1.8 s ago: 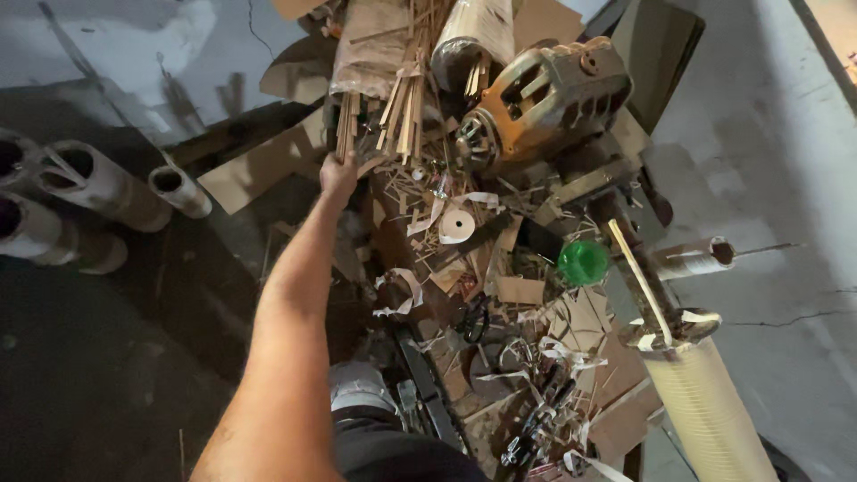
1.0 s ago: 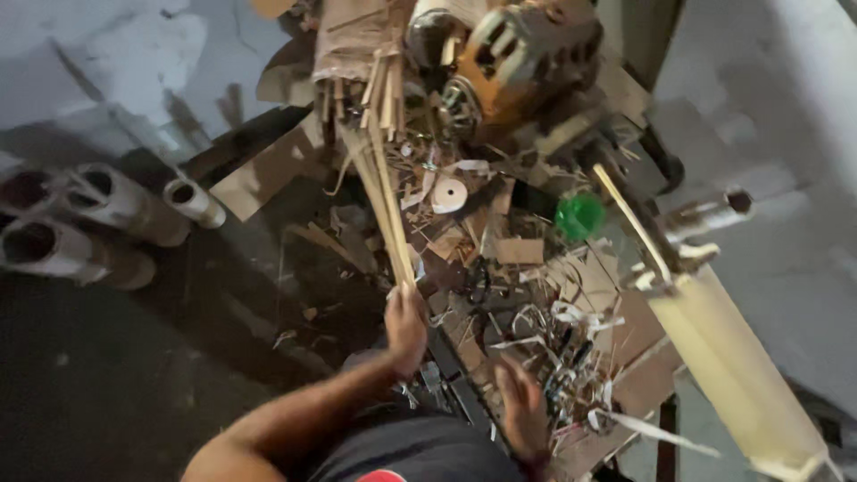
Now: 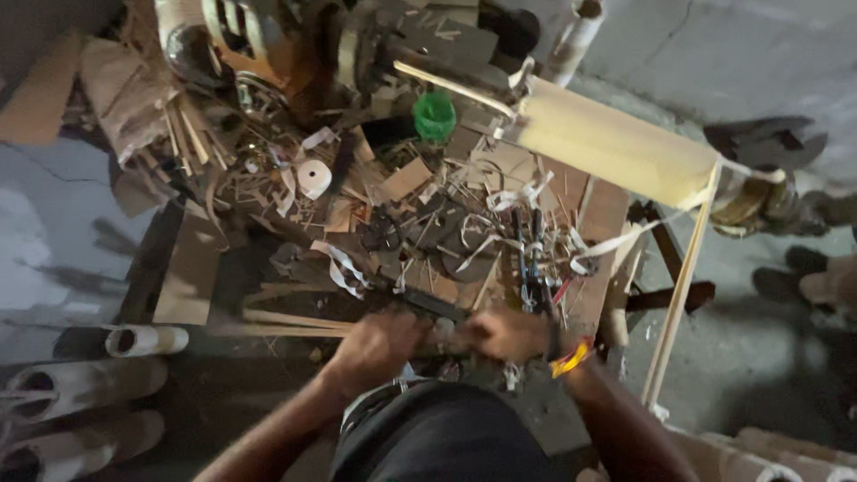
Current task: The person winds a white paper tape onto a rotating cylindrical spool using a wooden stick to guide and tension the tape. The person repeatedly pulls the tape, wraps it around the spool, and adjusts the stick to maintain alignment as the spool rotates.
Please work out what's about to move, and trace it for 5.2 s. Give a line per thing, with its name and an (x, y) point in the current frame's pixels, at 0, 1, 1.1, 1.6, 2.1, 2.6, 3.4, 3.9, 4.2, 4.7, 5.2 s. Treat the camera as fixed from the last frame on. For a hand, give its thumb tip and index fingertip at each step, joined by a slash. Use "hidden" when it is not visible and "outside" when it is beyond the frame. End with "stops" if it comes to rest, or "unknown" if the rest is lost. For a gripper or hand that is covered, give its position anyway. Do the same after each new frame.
bunch of thin wooden sticks: (335, 327) (457, 325) (458, 324) (456, 322) (456, 314) (454, 308) (452, 310) (457, 306) (458, 309) (434, 330) (484, 285)
single thin wooden stick: hidden hidden hidden hidden hidden hidden hidden hidden hidden (385, 226) (358, 156)
left hand: (418, 343)/(421, 328) (444, 342)/(450, 337) (443, 341)/(449, 338) (439, 338)/(447, 344) (444, 330)/(448, 329) (439, 326)/(445, 325) (438, 326)/(446, 322) (447, 323)/(450, 321) (447, 324)/(449, 322) (370, 253)/(370, 249) (463, 287)/(476, 272)
right hand: (464, 337)/(461, 338) (469, 316)/(483, 277) (469, 316)/(483, 277) (468, 316)/(481, 280) (467, 311)/(476, 278) (469, 306)/(488, 268) (472, 305)/(484, 276) (471, 305)/(481, 275) (471, 305)/(481, 277) (507, 287)/(519, 264) (520, 275)/(532, 257)

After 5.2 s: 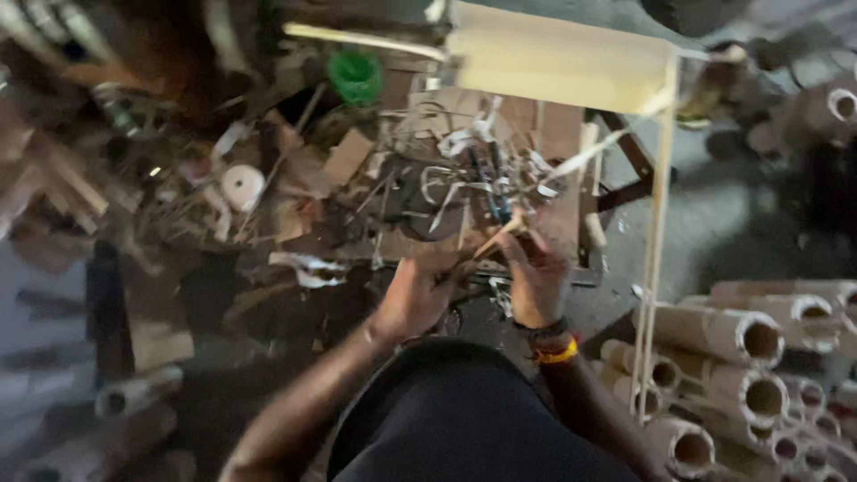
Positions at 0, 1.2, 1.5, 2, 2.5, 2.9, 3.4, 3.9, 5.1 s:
bunch of thin wooden sticks: (471, 261) (378, 154) (312, 171) (304, 173) (329, 215) (310, 188) (344, 182) (433, 236) (463, 245)
left hand: (450, 269)/(459, 249) (407, 272)/(380, 246) (358, 251)/(355, 240) (292, 231)/(286, 215) (300, 241)/(310, 237) (285, 222)/(277, 205) (325, 221)/(322, 206) (421, 261)/(418, 247) (480, 227)/(479, 219)
right hand: (506, 240)/(513, 217) (452, 285)/(447, 279) (399, 287)/(391, 284) (320, 242)/(319, 236) (314, 233)/(311, 226) (322, 244)/(318, 241) (351, 245)/(351, 224) (453, 211)/(446, 202) (526, 191)/(550, 150)

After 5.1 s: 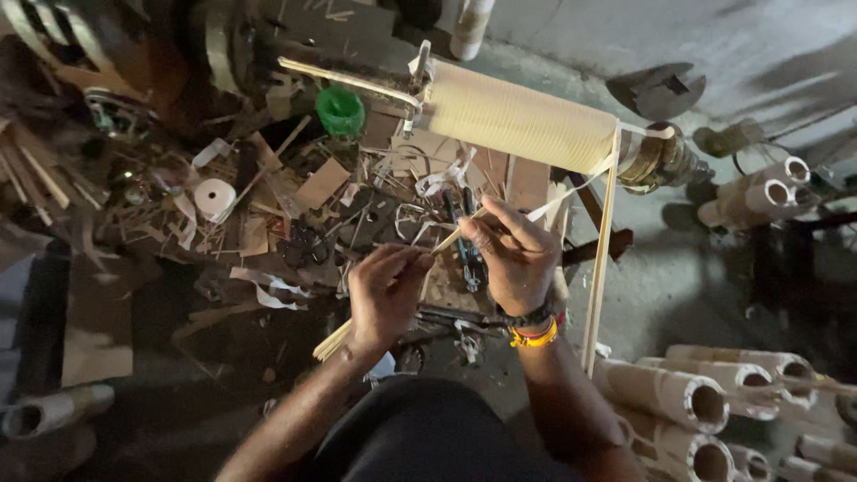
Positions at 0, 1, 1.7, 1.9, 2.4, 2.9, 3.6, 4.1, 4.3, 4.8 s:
bunch of thin wooden sticks: (408, 274) (252, 187) (279, 403) (279, 379) (177, 370) (154, 340) (149, 302) (120, 279) (121, 272) (143, 260)
large black-handled scissors: (295, 218) (295, 218) (295, 218) (295, 218) (295, 218) (295, 218) (295, 218) (305, 226) (312, 240) (314, 244)
left hand: (426, 260)/(426, 252) (191, 165)/(197, 157) (332, 356)/(342, 341) (314, 341)/(317, 333) (193, 310)/(191, 302) (191, 284)/(193, 271) (185, 249)/(187, 241) (159, 229)/(161, 229) (157, 225)/(159, 223) (193, 206)/(191, 197)
right hand: (468, 231)/(490, 196) (388, 262)/(385, 250) (363, 336)/(343, 325) (338, 316)/(328, 291) (277, 252)/(276, 235) (252, 241)/(249, 237) (262, 217)/(259, 222) (304, 257)/(315, 239) (309, 254)/(318, 255) (337, 285)/(328, 293)

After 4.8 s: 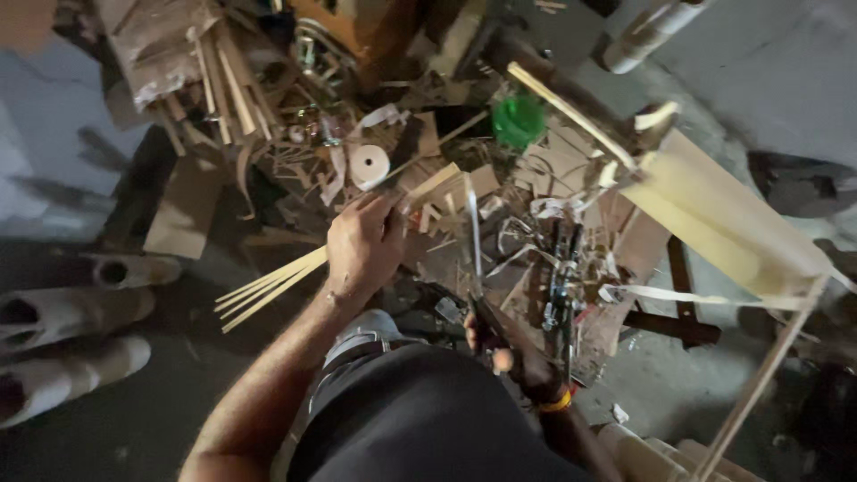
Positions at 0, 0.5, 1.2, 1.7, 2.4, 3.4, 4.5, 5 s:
bunch of thin wooden sticks: (341, 248) (383, 319) (394, 387) (386, 371) (350, 340) (386, 265) (416, 85) (425, 129)
large black-handled scissors: (477, 274) (502, 310) (513, 342) (509, 318) (435, 217) (429, 210) stops
left hand: (402, 212)/(401, 200) (484, 303)/(493, 289) (500, 374)/(518, 357) (487, 360)/(504, 338) (392, 293)/(390, 279) (478, 318)/(482, 312) (405, 142)/(409, 149) (402, 171)/(401, 162)
right hand: (497, 335)/(468, 323) (549, 391)/(500, 369) (511, 443)/(501, 400) (497, 411)/(493, 378) (422, 257)/(432, 244) (507, 309)/(499, 303) (495, 144)/(525, 114) (499, 115)/(525, 97)

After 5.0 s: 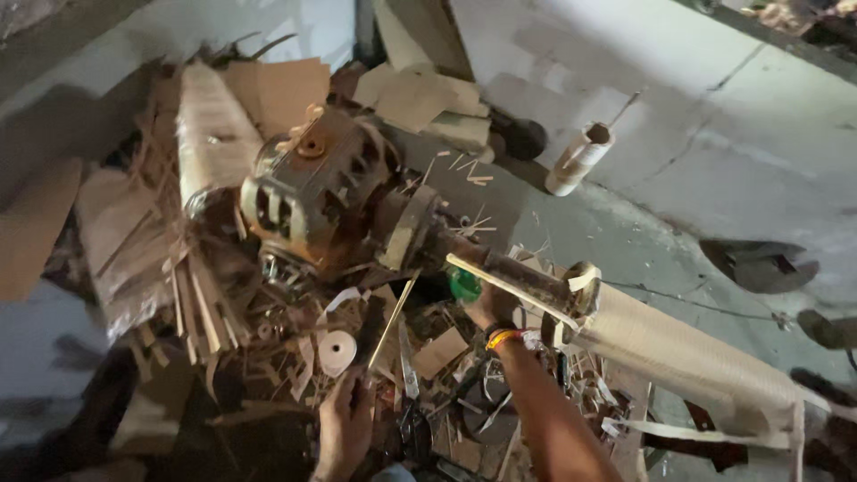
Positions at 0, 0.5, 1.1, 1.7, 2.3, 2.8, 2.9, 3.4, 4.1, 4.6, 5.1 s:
bunch of thin wooden sticks: (386, 335) (480, 400) outside outside outside outside outside outside outside (689, 432) outside
white paper tape strip: (696, 435) (696, 435) (696, 435) (696, 435) (696, 435) (696, 435) (696, 435) (696, 435) (696, 435) (696, 435) (720, 441)
left hand: (366, 383)/(365, 372) (449, 423)/(454, 420) outside outside outside outside outside outside outside (654, 457)/(663, 438) outside
right hand: (457, 291)/(478, 271) (537, 385)/(531, 365) outside outside outside outside outside outside outside (729, 437)/(734, 425) outside

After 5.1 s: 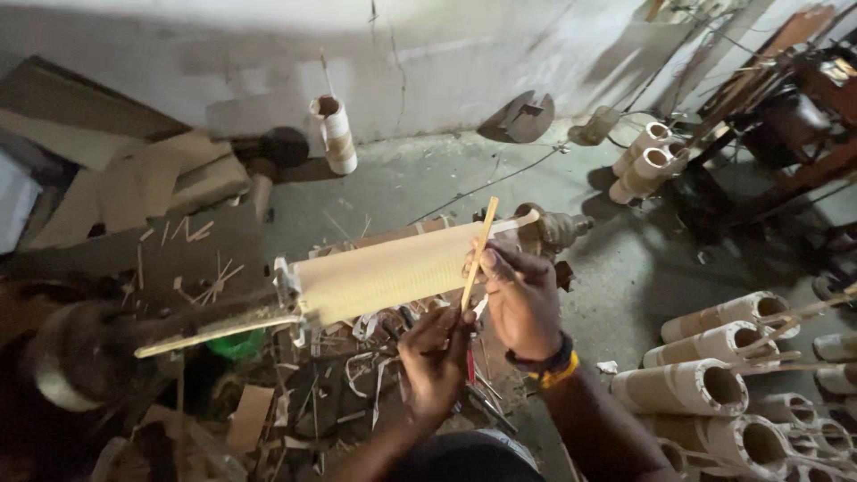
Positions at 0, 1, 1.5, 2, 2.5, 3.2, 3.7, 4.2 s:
bunch of thin wooden sticks: (471, 278) (528, 381) (528, 364) (541, 384) (548, 404) (542, 395) (538, 381) (539, 389)
white paper tape strip: (498, 300) (524, 276) (458, 318) (499, 290) (486, 311) (463, 344) (446, 353) (472, 301)
left hand: (466, 320)/(468, 318) (488, 296)/(489, 287) (470, 294)/(479, 303) (540, 257)/(542, 251) (619, 273)/(620, 264) (530, 384)/(530, 361) (417, 387)/(405, 353) (472, 288)/(488, 285)
right hand: (490, 261)/(478, 247) (598, 271)/(588, 271) (521, 301)/(514, 300) (520, 318)/(519, 316) (514, 309)/(515, 305) (512, 308)/(505, 306) stops

